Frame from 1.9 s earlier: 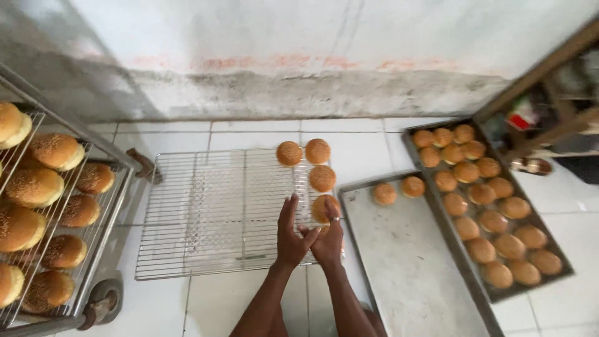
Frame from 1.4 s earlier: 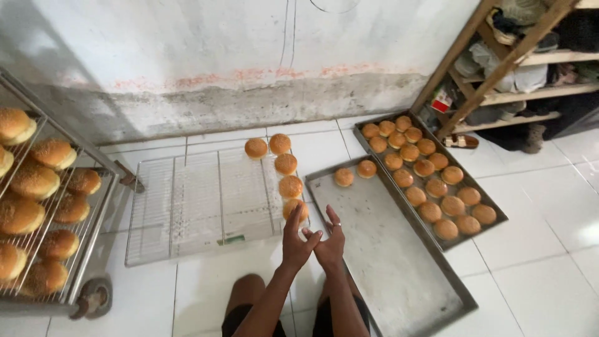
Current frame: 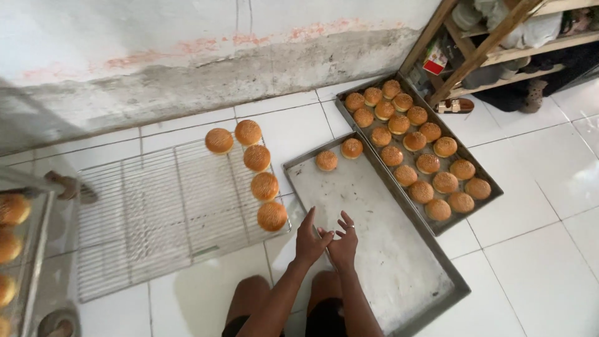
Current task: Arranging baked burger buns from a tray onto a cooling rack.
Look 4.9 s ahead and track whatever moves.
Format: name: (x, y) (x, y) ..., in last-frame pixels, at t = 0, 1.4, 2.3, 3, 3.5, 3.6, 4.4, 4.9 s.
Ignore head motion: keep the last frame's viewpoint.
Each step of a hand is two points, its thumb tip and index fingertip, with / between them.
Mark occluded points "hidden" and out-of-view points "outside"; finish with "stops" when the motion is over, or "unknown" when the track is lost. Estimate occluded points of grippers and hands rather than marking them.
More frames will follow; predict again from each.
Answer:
sesame burger bun: (327, 160) (324, 161) (322, 213) (264, 236) (230, 192) (226, 183) (226, 164) (225, 162)
left hand: (332, 233)/(313, 207) (326, 181)/(312, 160) (331, 232)/(305, 204) (277, 249)/(246, 230) (241, 202)/(221, 189) (238, 193)/(216, 181) (236, 179)/(215, 165) (237, 194)/(206, 180)
right hand: (318, 229)/(342, 212) (320, 178)/(337, 162) (310, 227)/(342, 204) (255, 253)/(280, 221) (226, 205)/(247, 185) (223, 196)/(242, 176) (225, 181)/(246, 163) (229, 198)/(250, 175)

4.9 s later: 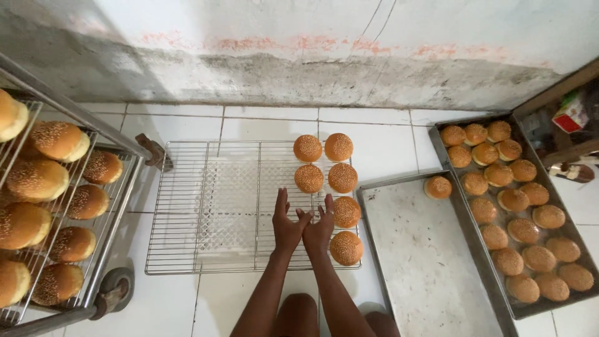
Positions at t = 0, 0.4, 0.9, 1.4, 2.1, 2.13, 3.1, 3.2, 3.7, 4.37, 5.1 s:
sesame burger bun: (438, 187) (438, 187) (438, 187) (438, 187) (438, 187) (438, 187) (424, 192) (425, 192) (428, 217) (424, 279) (364, 279)
left hand: (312, 213)/(284, 188) (341, 261)/(319, 227) (403, 318)/(384, 273) (417, 327)/(399, 281) (426, 265)/(412, 232) (427, 260)/(413, 228) (414, 211)/(412, 184) (416, 209)/(414, 183) (417, 231)/(416, 208) (413, 300)/(407, 260) (361, 296)/(340, 260)
right hand: (302, 213)/(328, 194) (328, 258)/(365, 237) (387, 310)/(430, 292) (403, 322)/(448, 304) (412, 258)/(444, 249) (413, 253)/(445, 244) (411, 204)/(436, 197) (410, 207)/(435, 198) (416, 225)/(436, 223) (398, 288)/(436, 281) (343, 295)/(386, 267)

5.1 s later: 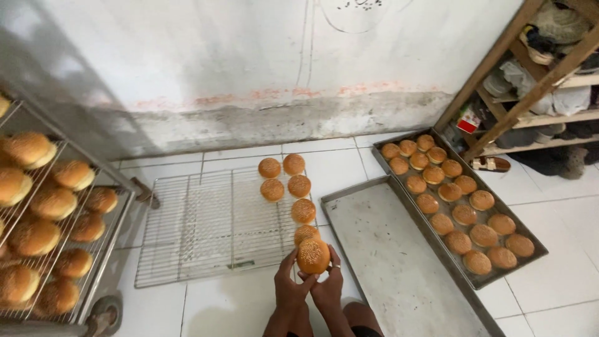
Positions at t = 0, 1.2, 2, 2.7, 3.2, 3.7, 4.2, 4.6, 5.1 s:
sesame burger bun: (313, 256) (274, 217) stops
left hand: (316, 274)/(296, 248) (278, 229)/(264, 214) (281, 232)/(262, 216) (280, 233)/(263, 217) (284, 253)/(265, 234) (291, 267)/(276, 239) (287, 259)/(271, 236) (282, 242)/(263, 218) (281, 237)/(266, 219)
right hand: (299, 273)/(329, 245) (269, 229)/(288, 212) (271, 234)/(290, 216) (269, 237)/(289, 217) (302, 250)/(315, 233) (297, 256)/(322, 230) (298, 247)/(326, 231) (280, 233)/(288, 203) (276, 237)/(282, 209)

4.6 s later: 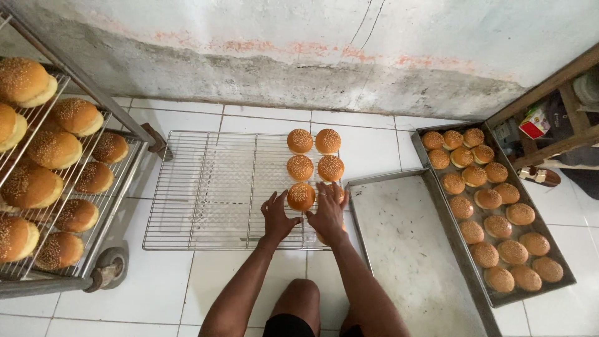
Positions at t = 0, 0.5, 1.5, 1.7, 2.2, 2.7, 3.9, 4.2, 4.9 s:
left hand: (303, 222)/(286, 191) (303, 215)/(289, 193) (309, 230)/(287, 209) (316, 244)/(305, 221) (325, 246)/(313, 226) (322, 210)/(321, 194) (295, 254)/(281, 228) (278, 256)/(262, 221) (254, 241)/(260, 217)
right hand: (304, 214)/(319, 183) (298, 216)/(309, 186) (326, 230)/(347, 204) (320, 244)/(344, 217) (320, 244)/(342, 218) (329, 209)/(345, 192) (318, 251)/(350, 226) (321, 252)/(346, 229) (328, 247)/(346, 239)

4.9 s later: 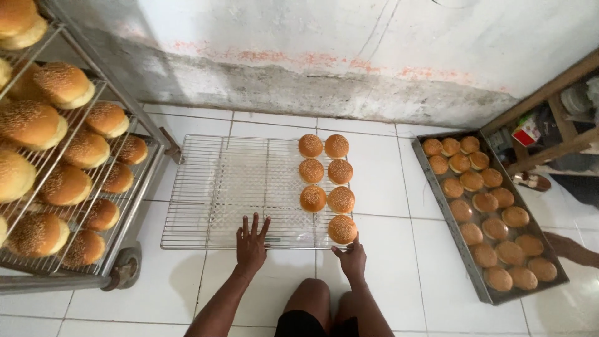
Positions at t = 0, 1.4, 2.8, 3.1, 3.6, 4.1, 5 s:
left hand: (262, 239)/(268, 216) (273, 245)/(259, 220) (317, 239)/(296, 212) (316, 237)/(300, 215) (313, 236)/(301, 216) (310, 220)/(292, 199) (307, 221)/(292, 197)
right hand: (332, 247)/(349, 240) (342, 234)/(360, 220) (331, 232)/(352, 213) (323, 252)/(350, 221) (326, 243)/(353, 216) (307, 221)/(312, 194) (304, 219)/(319, 192)

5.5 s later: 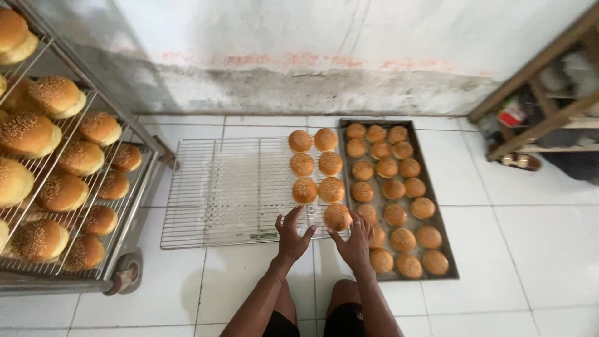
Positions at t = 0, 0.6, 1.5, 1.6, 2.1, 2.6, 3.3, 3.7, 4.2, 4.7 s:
sesame burger bun: (380, 261) (380, 261) (380, 261) (380, 261) (379, 264) (385, 269) (355, 258) (312, 239) (301, 218) (301, 217)
left hand: (315, 228)/(303, 206) (350, 271)/(343, 246) (355, 292)/(357, 260) (350, 289)/(357, 259) (367, 298)/(357, 258) (373, 302)/(362, 262) (346, 275)/(340, 242) (308, 254)/(298, 227) (300, 233)/(292, 209) (300, 230)/(291, 209)
right hand: (328, 232)/(351, 210) (366, 274)/(389, 261) (364, 283)/(388, 268) (364, 282)/(383, 270) (362, 279)/(387, 269) (367, 282)/(392, 270) (341, 274)/(364, 252) (304, 254)/(328, 233) (297, 233)/(316, 215) (296, 235)/(316, 215)

